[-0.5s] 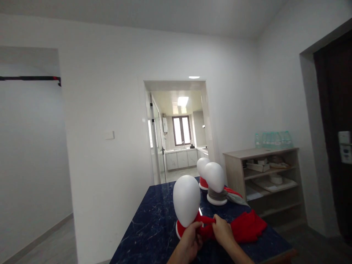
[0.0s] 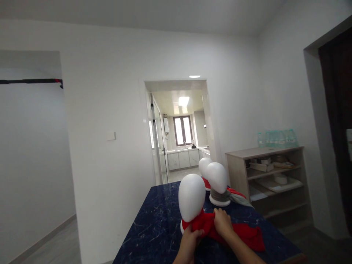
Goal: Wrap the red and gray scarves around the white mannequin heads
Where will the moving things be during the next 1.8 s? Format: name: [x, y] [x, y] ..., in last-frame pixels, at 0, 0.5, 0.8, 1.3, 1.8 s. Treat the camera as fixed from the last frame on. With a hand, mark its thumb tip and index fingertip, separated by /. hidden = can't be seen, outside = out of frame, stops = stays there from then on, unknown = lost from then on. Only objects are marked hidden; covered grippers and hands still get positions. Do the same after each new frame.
red scarf: [208, 224] [205, 226] [204, 227] [199, 228] [195, 240]

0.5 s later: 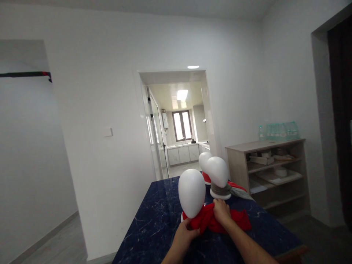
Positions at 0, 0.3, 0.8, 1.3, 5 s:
red scarf: [206, 219] [204, 220] [199, 222] [196, 233] hidden

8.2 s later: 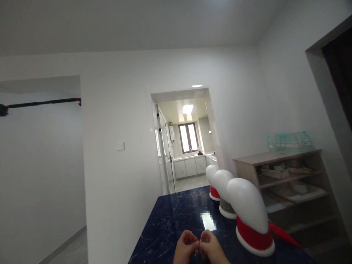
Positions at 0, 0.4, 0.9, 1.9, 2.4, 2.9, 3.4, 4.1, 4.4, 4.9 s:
right hand: [196, 242]/[202, 239] [196, 243]/[202, 238] [200, 244]/[202, 237] [198, 247]/[200, 238] [198, 245]/[200, 238] [198, 245]/[200, 237] [202, 246]/[199, 232] [202, 246]/[200, 229] [202, 243]/[200, 234] [200, 244]/[201, 247]

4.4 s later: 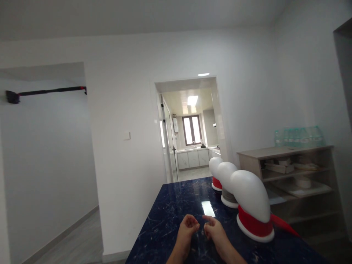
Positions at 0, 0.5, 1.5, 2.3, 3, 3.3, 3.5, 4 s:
white mannequin head: [251, 198] [251, 198] [251, 198] [251, 198] [251, 198] [249, 196] [250, 198] [225, 198]
left hand: [201, 226]/[195, 222] [202, 227]/[196, 223] [201, 226]/[195, 222] [201, 225]/[195, 222] [200, 231]/[197, 221] [215, 245]/[222, 231] [233, 238]/[236, 216] [225, 232]/[218, 209]
right hand: [204, 227]/[201, 219] [201, 227]/[202, 230] [205, 225]/[206, 228] [198, 226]/[202, 228] [271, 212]/[273, 209] [270, 222]/[263, 203] [260, 223]/[255, 205] [228, 221]/[230, 206]

